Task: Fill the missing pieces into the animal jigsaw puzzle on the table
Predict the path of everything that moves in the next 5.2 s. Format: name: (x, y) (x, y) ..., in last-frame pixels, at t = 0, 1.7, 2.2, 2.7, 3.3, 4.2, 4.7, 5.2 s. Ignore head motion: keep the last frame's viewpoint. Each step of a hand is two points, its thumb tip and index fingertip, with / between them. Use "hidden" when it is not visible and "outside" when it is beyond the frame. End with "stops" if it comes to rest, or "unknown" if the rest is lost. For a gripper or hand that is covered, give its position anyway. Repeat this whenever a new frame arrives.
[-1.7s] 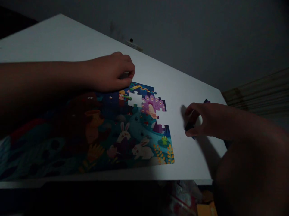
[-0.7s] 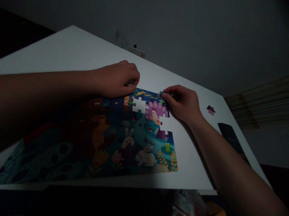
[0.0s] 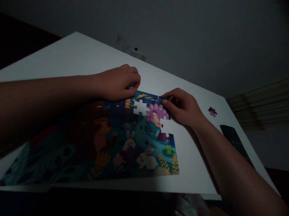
purple edge jigsaw piece: (213, 112) (211, 110) (207, 108) (203, 111) (174, 110) (167, 127) (167, 129) (171, 126)
left hand: (136, 92)/(136, 91) (137, 87)/(137, 88) (115, 31)/(124, 47) (103, 33)/(104, 43) (121, 70)/(121, 72) (121, 72)/(120, 72) (121, 71)/(120, 71) (122, 73)/(121, 69)
right hand: (161, 102)/(161, 98) (208, 112)/(209, 114) (203, 110)/(204, 108) (198, 107)/(200, 110) (173, 118)/(170, 105) (176, 133)/(165, 117) (168, 135)/(160, 125) (169, 127)/(167, 123)

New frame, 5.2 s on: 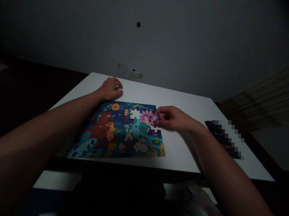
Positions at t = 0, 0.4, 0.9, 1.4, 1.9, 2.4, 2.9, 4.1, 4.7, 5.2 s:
left hand: (122, 94)/(122, 91) (124, 94)/(122, 90) (123, 93)/(121, 87) (122, 93)/(120, 86) (124, 92)/(122, 86) (123, 92)/(119, 86) (128, 90)/(125, 84) (116, 85)/(111, 90) (114, 85)/(110, 90) (113, 84)/(110, 89)
right hand: (155, 124)/(155, 122) (155, 122)/(159, 120) (155, 126)/(160, 122) (156, 125)/(159, 121) (156, 125)/(153, 120) (156, 122)/(156, 116) (159, 111)/(157, 104) (139, 117)/(133, 114) (143, 114)/(139, 100) (133, 119)/(128, 110)

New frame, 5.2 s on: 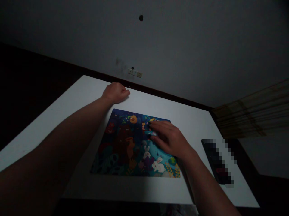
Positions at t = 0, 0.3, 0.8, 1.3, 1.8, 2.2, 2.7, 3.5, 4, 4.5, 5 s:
left hand: (127, 93)/(123, 97) (127, 93)/(123, 97) (127, 92)/(123, 97) (128, 93)/(123, 98) (128, 94)/(124, 98) (127, 95)/(124, 98) (127, 94)/(124, 97) (119, 94)/(115, 101) (133, 153)/(133, 133) (134, 156)/(137, 134) (133, 154)/(137, 133)
right hand: (151, 137)/(147, 127) (151, 135)/(145, 121) (153, 135)/(149, 120) (154, 132)/(150, 125) (154, 132)/(149, 128) (153, 131)/(149, 128) (159, 125)/(154, 123) (180, 117)/(180, 124) (204, 137)/(209, 152) outside outside

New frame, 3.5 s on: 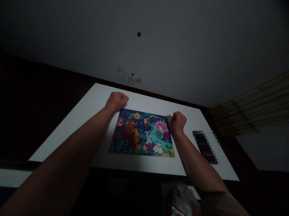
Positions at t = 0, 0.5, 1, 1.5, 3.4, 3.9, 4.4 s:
colorful animal jigsaw puzzle: (143, 131) (143, 131) (143, 131) (143, 131) (143, 131) (146, 135) (151, 136)
yellow cardboard box: hidden outside outside outside hidden hidden (104, 131)
left hand: (126, 97)/(123, 102) (139, 140)/(138, 126) (139, 142)/(141, 127) (139, 141)/(140, 126) unknown
right hand: (173, 113)/(173, 119) (188, 123)/(192, 134) outside outside (155, 155)/(152, 142) (122, 169)/(128, 145) (145, 156)/(140, 147)

